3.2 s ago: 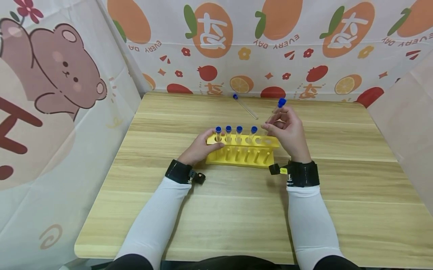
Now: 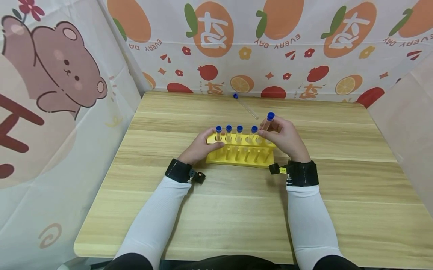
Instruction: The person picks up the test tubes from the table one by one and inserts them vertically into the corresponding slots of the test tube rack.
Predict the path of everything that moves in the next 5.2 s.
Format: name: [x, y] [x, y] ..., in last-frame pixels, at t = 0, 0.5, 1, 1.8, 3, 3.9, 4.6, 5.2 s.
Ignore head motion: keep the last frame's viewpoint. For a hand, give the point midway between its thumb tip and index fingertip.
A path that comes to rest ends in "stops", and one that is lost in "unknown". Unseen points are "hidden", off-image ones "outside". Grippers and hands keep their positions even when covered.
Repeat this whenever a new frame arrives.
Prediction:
clear test tube with blue cap: [264, 130] [263, 132] [262, 134] [261, 139] stops
right hand: [249, 130] [247, 131] [247, 132] [247, 137] stops

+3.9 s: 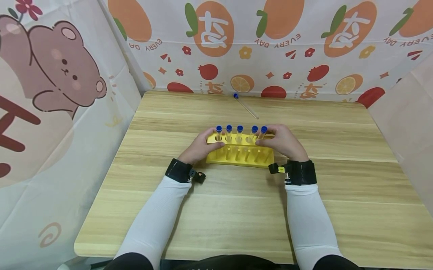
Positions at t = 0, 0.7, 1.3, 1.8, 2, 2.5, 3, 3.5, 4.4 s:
right hand: [245, 140] [245, 139] [245, 139] [244, 137] [244, 135] [252, 124] [260, 101] [255, 106] [243, 121]

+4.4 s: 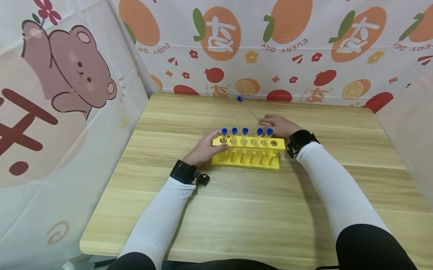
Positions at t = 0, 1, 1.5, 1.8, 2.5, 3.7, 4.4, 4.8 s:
clear test tube with blue cap: [251, 110] [261, 118] [264, 121] [271, 113] [289, 104] [310, 101] [313, 103] [312, 105]
right hand: [249, 124] [261, 128] [263, 125] [266, 121] [273, 111] [288, 108] [292, 106] [294, 104]

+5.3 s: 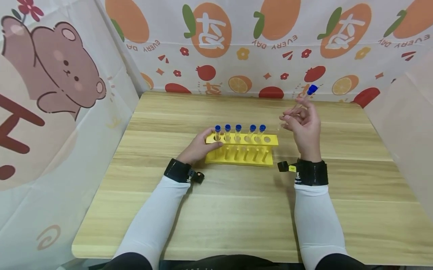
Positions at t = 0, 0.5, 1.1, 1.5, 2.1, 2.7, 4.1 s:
clear test tube with blue cap: [297, 106] [289, 109] [286, 112] [281, 115] [279, 117] [275, 121] [272, 130]
right hand: [281, 105] [275, 110] [271, 114] [266, 115] [264, 116] [261, 118] [261, 124]

